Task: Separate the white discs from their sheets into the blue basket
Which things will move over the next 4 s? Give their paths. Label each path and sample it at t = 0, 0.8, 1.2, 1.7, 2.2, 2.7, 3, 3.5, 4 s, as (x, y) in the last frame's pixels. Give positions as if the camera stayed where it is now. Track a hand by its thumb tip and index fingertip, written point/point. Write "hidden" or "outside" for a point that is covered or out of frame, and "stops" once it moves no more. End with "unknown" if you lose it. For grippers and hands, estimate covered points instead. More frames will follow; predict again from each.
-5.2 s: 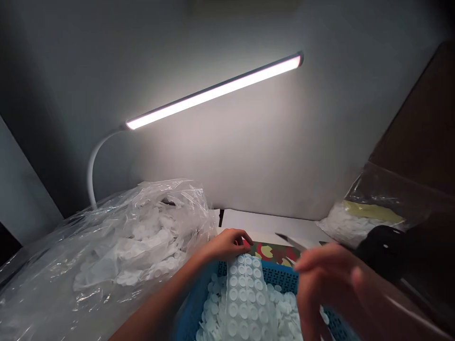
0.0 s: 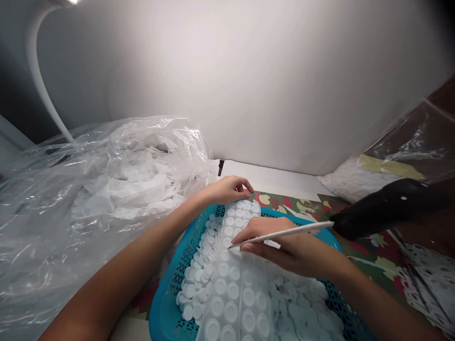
white-handled craft knife: (282, 234) (267, 252) (299, 209) (262, 240) (293, 207) (273, 224) (255, 240) (273, 212) (265, 222)
right hand: (248, 248)/(234, 248) (245, 256)/(241, 262) (258, 230)/(248, 237) (245, 252)/(248, 261) (260, 228)/(261, 243) (250, 245)/(251, 255) (247, 257)/(258, 265) (254, 235)/(263, 250) (250, 246)/(262, 255)

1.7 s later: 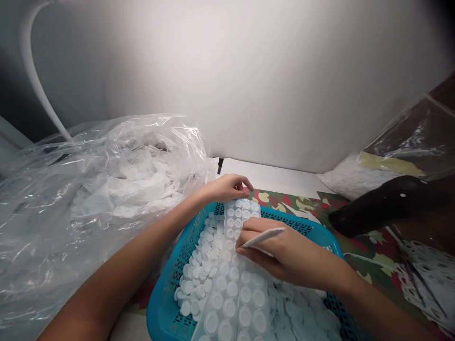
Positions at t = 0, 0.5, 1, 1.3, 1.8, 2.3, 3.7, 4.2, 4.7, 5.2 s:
white-handled craft knife: (260, 238) (292, 204) (271, 221) (254, 238) (271, 209) (263, 220) (266, 222) (255, 232) (270, 219) (268, 224)
right hand: (243, 249)/(247, 258) (258, 226)/(259, 241) (249, 243)/(250, 252) (246, 255)/(256, 262) (253, 233)/(261, 247) (248, 243)/(261, 252) (250, 251)/(261, 262) (248, 258)/(265, 265) (252, 247)/(266, 260) (251, 253)/(265, 263)

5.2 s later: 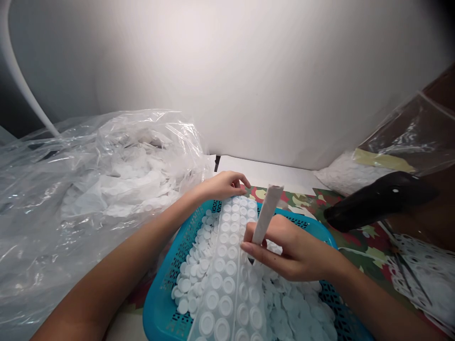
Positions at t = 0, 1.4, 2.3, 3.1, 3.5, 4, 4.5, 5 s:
white-handled craft knife: (264, 221) (298, 199) (248, 243) (268, 226) (273, 242) (268, 240) (271, 235) (266, 277)
right hand: (248, 251)/(262, 259) (261, 231)/(267, 245) (242, 264)/(254, 268) (240, 253)/(235, 256) (237, 267)/(231, 265) (239, 262)/(239, 267) (239, 256)/(224, 256) (239, 275)/(226, 278)

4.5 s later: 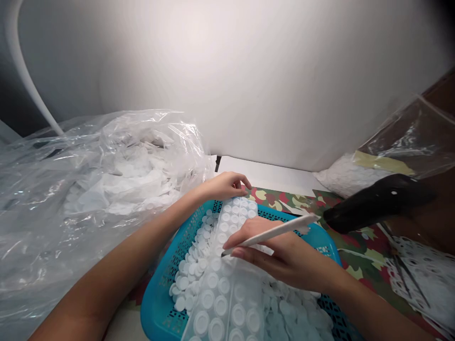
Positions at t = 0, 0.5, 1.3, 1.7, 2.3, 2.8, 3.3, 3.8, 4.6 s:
white-handled craft knife: (270, 234) (265, 275) (272, 240) (274, 233) (293, 265) (283, 272) (243, 274) (256, 257) (309, 254)
translucent sheet of white discs: (231, 265) (231, 268) (229, 267) (231, 270) (244, 273) (244, 275) (245, 277) (234, 277) (243, 276)
left hand: (249, 194)/(252, 192) (249, 194)/(252, 192) (248, 184)/(252, 181) (244, 188)/(246, 184) (241, 190)/(245, 187) (240, 190)/(246, 188) (244, 190)/(245, 191) (252, 180)/(249, 199) (250, 197)/(257, 194)
right hand: (239, 254)/(225, 254) (238, 273)/(226, 277) (242, 263)/(228, 267) (243, 254)/(226, 255) (242, 271)/(226, 270) (234, 278)/(218, 277) (221, 277)/(218, 283) (224, 273)/(217, 279) (256, 260)/(239, 260)

